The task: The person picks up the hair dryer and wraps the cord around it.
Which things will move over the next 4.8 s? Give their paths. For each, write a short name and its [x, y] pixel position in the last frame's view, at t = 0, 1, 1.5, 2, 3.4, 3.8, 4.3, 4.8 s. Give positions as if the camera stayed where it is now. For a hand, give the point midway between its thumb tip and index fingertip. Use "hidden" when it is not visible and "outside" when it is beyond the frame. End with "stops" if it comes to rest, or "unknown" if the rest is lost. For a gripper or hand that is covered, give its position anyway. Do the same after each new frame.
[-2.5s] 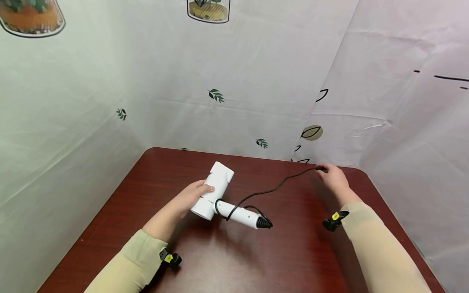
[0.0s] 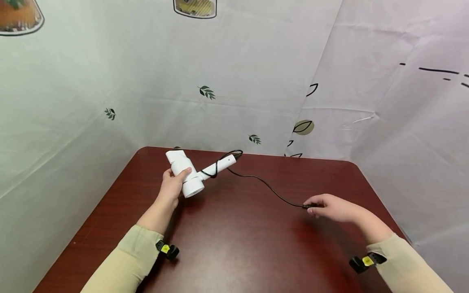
white hair dryer with black cord: [193, 174] [193, 177] [196, 179] [200, 180] [218, 200] [221, 207] [223, 210] [224, 209]
left hand: [176, 168] [175, 171] [179, 172] [184, 173] [213, 185] [219, 192] stops
right hand: [304, 212] [301, 205] [288, 209] [246, 192] [214, 145] [224, 139] [236, 134] [245, 134]

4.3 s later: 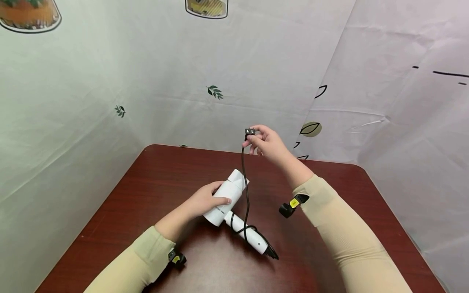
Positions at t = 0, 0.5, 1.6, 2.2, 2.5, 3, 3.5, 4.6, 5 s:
white hair dryer with black cord: [229, 209] [231, 208] [233, 209] [232, 203] [230, 198] [229, 192] [228, 187] [212, 170] [208, 168]
left hand: [226, 193] [225, 193] [227, 193] [223, 187] [220, 182] [218, 178] [217, 175] [199, 163] [194, 162]
right hand: [244, 134] [253, 134] [254, 151] [251, 164] [250, 176] [250, 189] [251, 199] [250, 216] [250, 214]

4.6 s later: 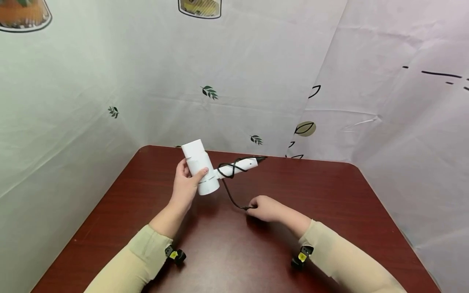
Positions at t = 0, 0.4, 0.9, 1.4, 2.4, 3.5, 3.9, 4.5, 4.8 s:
white hair dryer with black cord: [207, 170] [203, 169] [201, 170] [203, 170] [196, 170] [206, 176] [212, 182] [217, 190] [219, 193]
left hand: [194, 163] [189, 163] [187, 164] [188, 163] [182, 164] [192, 168] [199, 172] [207, 178] [209, 180]
right hand: [246, 216] [246, 213] [251, 211] [253, 214] [267, 195] [267, 184] [267, 171] [269, 158] [270, 162]

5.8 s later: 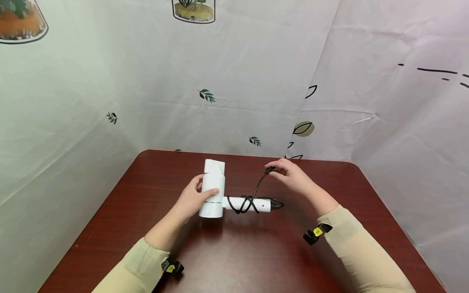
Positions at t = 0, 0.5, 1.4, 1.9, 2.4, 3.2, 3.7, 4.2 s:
white hair dryer with black cord: [220, 195] [220, 191] [217, 186] [215, 185] [220, 186] [226, 189] stops
left hand: [209, 184] [209, 180] [205, 176] [202, 176] [208, 177] [214, 181] stops
right hand: [266, 173] [264, 180] [269, 180] [263, 191] [262, 195] [260, 206] stops

